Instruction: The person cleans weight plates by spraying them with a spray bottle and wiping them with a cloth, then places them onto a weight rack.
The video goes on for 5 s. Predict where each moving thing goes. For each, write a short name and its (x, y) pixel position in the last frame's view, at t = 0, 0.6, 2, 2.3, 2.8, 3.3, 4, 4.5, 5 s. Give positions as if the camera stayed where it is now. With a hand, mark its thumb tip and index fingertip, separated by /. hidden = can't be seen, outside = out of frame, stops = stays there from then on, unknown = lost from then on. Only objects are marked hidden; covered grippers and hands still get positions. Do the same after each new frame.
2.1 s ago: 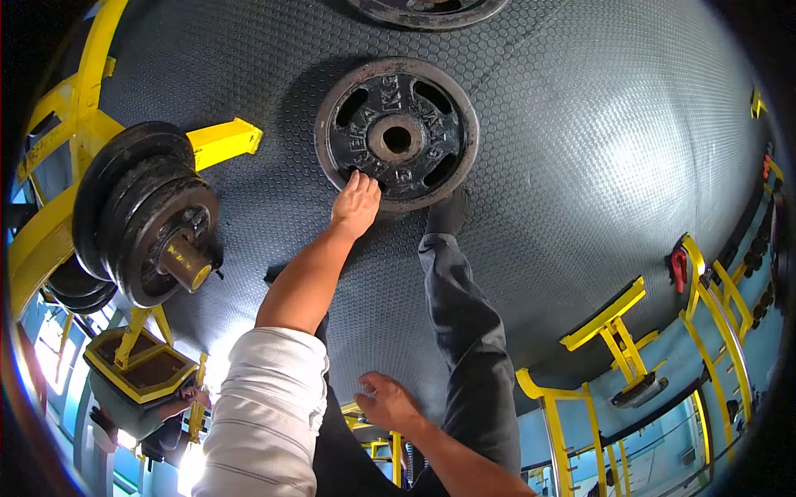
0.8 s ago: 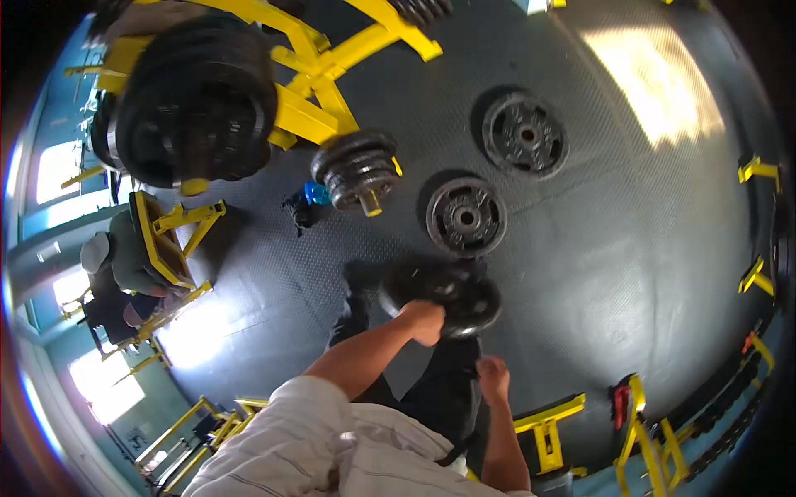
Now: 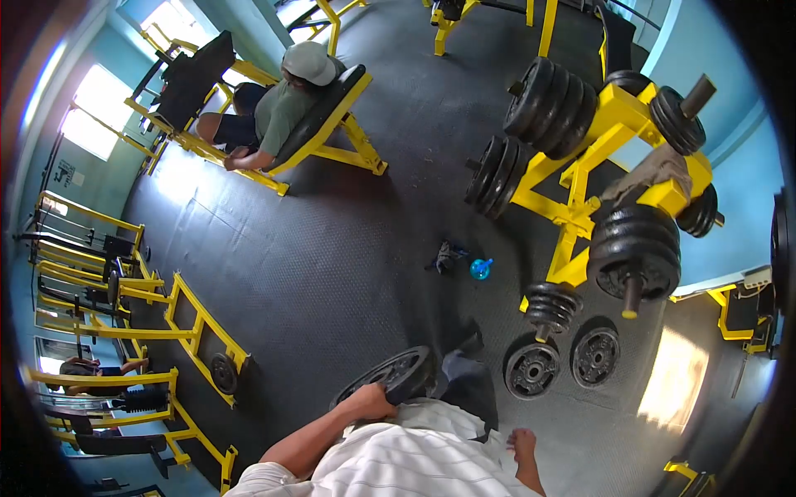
black weight plate with grip slots: (383, 379) (411, 307) (404, 251) (404, 250) (399, 252) (403, 251) stops
blue spray bottle: (480, 268) (480, 268) (474, 262) (419, 271) (413, 295) (464, 282) (477, 281) stops
grey and blue cloth: (448, 256) (448, 256) (448, 256) (448, 256) (448, 256) (448, 256) (448, 256) (402, 250) (408, 255)
left hand: (396, 414)/(385, 401) (407, 329)/(393, 326) (396, 243)/(391, 245) (396, 238)/(390, 244) (390, 237)/(382, 245) (399, 244)/(386, 244) stops
right hand: (518, 432)/(516, 433) (499, 374)/(498, 376) (468, 258)/(481, 249) (415, 269)/(415, 255) (409, 290)/(412, 283) (459, 277)/(474, 273) (435, 263)/(441, 249) (389, 260)/(396, 252) (397, 263)/(403, 257)

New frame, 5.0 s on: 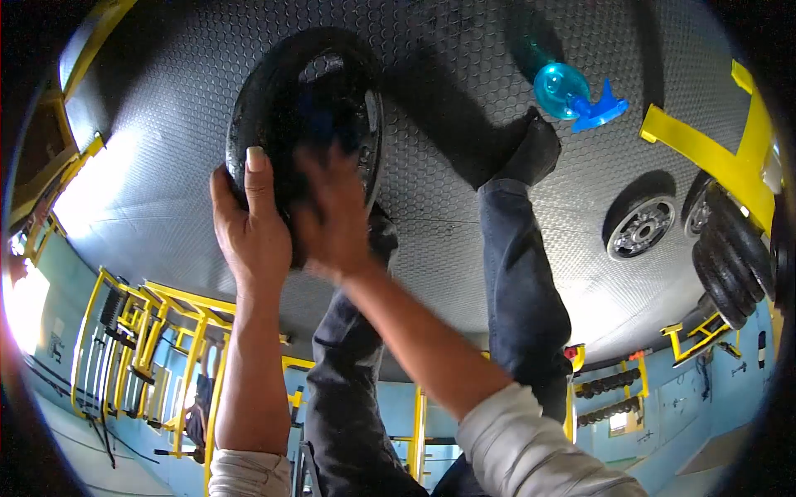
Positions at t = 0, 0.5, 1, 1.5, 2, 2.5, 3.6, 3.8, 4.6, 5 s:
black weight plate with grip slots: (306, 134) (342, 131) (345, 141) (336, 155) (370, 140) (402, 139) (274, 219) (300, 200) stops
grey and blue cloth: (326, 134) (297, 185) (389, 160) (365, 32) (450, 81) (452, 104) (229, 183) (288, 127) (297, 216) (356, 189)
left hand: (253, 156)/(245, 167) (262, 176)/(263, 167) (298, 177)/(281, 171) (295, 168)/(292, 151) (364, 187)/(323, 143) (362, 181)/(367, 119) (266, 220)/(215, 205) (284, 241)/(251, 226) (251, 242)/(269, 237) (254, 240)/(272, 245)
right hand: (309, 199)/(314, 153) (316, 234)/(319, 172) (378, 171)/(380, 164) (355, 59)/(369, 33) (480, 96)/(476, 74) (486, 103)/(472, 99) (195, 201)/(202, 178) (228, 136)/(249, 115) (285, 275)/(268, 254) (337, 231)/(330, 213)

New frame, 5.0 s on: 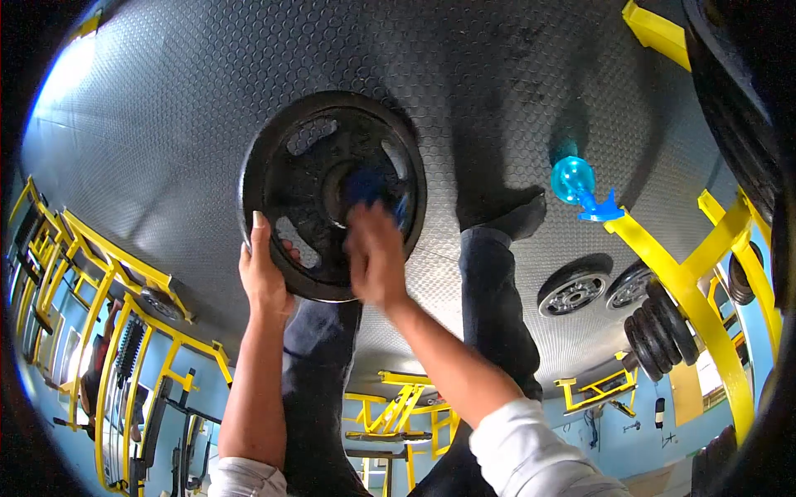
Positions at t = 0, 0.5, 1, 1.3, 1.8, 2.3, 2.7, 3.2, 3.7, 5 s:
black weight plate with grip slots: (332, 195) (329, 193) (309, 194) (330, 192) (419, 211) (422, 274) (378, 493) outside hidden hidden
grey and blue cloth: (371, 196) (392, 111) (402, 207) (331, 242) (487, 164) stops
left hand: (259, 218)/(271, 229) (285, 219)/(281, 228) (249, 220)/(284, 223) (241, 232)/(286, 215) (368, 263)/(345, 239) (371, 278)/(367, 267) (346, 426)/(329, 414) (218, 468)/(201, 444) unknown
right hand: (359, 238)/(358, 217) (385, 136)/(389, 108) (399, 181)/(392, 159) (339, 307)/(327, 272) (462, 261)/(497, 227) (490, 374)/(499, 359) (539, 443)/(538, 439) (552, 482)/(552, 473) (497, 445)/(492, 437) unknown

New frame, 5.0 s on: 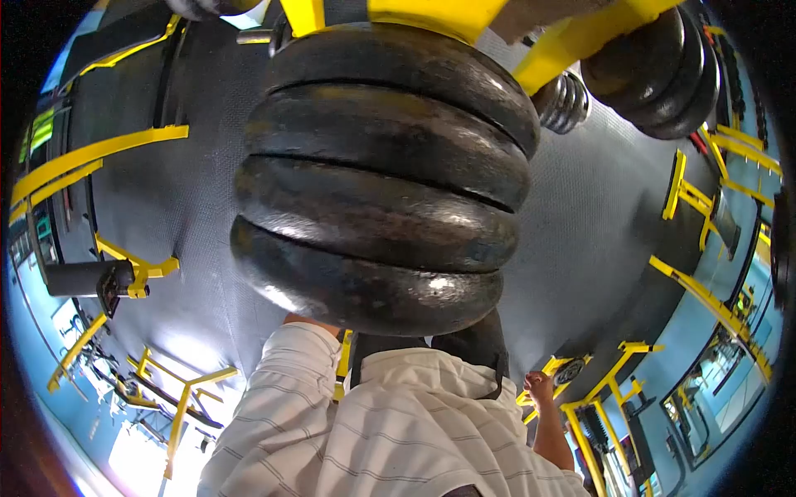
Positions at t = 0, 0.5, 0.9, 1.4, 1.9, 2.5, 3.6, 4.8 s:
black weight plate with grip slots: hidden hidden (360, 222) (369, 214) (368, 213) (369, 210) (379, 210) (379, 210)
left hand: (389, 273)/(384, 249) (388, 264)/(371, 238) (362, 240)/(341, 238) (360, 219)/(367, 212) (365, 214)/(370, 215) (370, 211)/(379, 211) (458, 296)/(446, 287) (635, 243)/(620, 238)
right hand: (525, 377)/(526, 376) (519, 372)/(519, 370) (563, 322)/(563, 321) (381, 252)/(365, 237) (378, 231)/(361, 222) (376, 226)/(359, 215) (581, 246)/(581, 247) (677, 249)/(680, 251)

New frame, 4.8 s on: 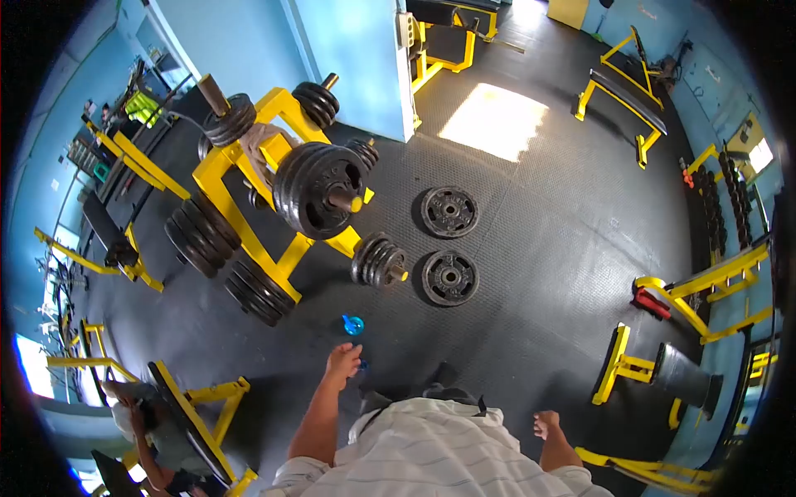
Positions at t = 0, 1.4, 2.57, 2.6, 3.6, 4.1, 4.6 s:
blue spray bottle: (353, 326) (353, 326) (353, 326) (353, 326) (381, 325) (524, 274) (569, 180)
grey and blue cloth: (345, 362) (345, 362) (345, 362) (341, 365) (318, 352) (469, 276) (521, 172)
left hand: (356, 349)/(353, 349) (309, 324)/(312, 331) (342, 366)/(328, 364) (345, 365)/(330, 363) (325, 358)/(323, 348) (481, 289)/(473, 276) (528, 169)/(520, 162)
right hand: (529, 412)/(531, 414) (392, 277)/(389, 268) (343, 338)/(341, 317) (343, 336)/(344, 317) (382, 335)/(391, 323) (522, 276)/(529, 271) (571, 188)/(574, 187)

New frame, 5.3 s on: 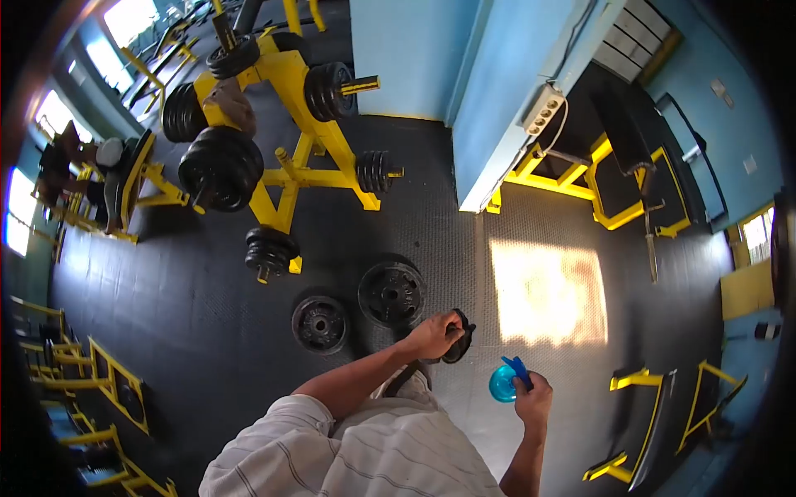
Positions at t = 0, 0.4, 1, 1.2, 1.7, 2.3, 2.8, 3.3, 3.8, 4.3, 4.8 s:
blue spray bottle: (507, 380) (531, 302) (471, 225) (455, 205) (401, 232) (406, 252) stops
grey and blue cloth: (456, 338) (497, 276) (437, 258) (452, 254) (423, 270) stops
pair of small black weight plates: (381, 171) (381, 171) (381, 171) (381, 171) (381, 171) (381, 171) (381, 171) (384, 169) (391, 168) (403, 168) (470, 199)
left hand: (462, 335)/(457, 329) (509, 270)/(491, 276) (443, 252)/(433, 248) (453, 240)/(444, 251) (431, 261)/(422, 269) (434, 270)/(431, 271) (390, 186)/(368, 190) (389, 169)/(366, 173) (395, 169)/(372, 179) (405, 176)/(388, 174) (468, 196)/(452, 206)
right hand: (517, 381)/(524, 378) (544, 302)/(547, 295) (482, 220)/(476, 213) (462, 199)/(454, 193) (407, 229)/(406, 226) (414, 250)/(410, 247) (411, 154)/(409, 160) (383, 151)/(378, 159) (394, 154)/(390, 165) (402, 165)/(399, 168) (481, 185)/(471, 196)

